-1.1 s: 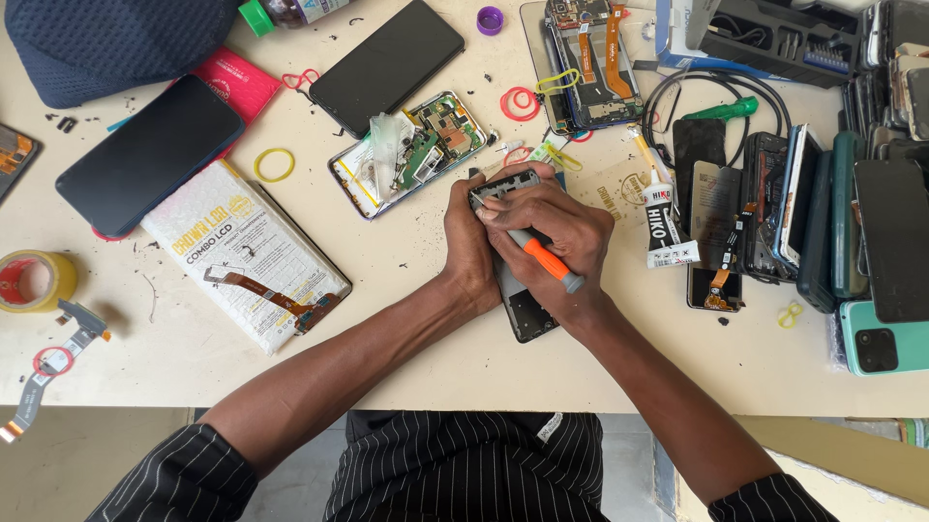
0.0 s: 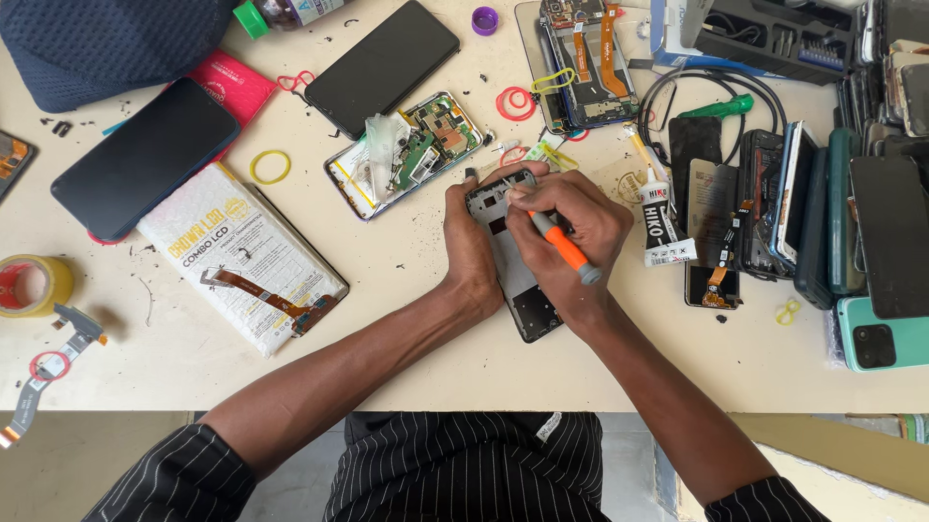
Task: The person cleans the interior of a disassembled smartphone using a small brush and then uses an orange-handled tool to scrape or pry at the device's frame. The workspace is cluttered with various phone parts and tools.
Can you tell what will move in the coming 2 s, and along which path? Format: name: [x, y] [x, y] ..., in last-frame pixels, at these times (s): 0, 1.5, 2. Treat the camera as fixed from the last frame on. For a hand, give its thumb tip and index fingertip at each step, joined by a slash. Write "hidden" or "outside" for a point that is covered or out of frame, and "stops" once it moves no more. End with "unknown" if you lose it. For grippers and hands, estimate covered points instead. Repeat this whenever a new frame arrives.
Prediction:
orange-handled screwdriver: [563, 246] [574, 244] [578, 235]
right hand: [514, 202]/[519, 201] [534, 194]/[540, 196] [533, 192]/[543, 193]

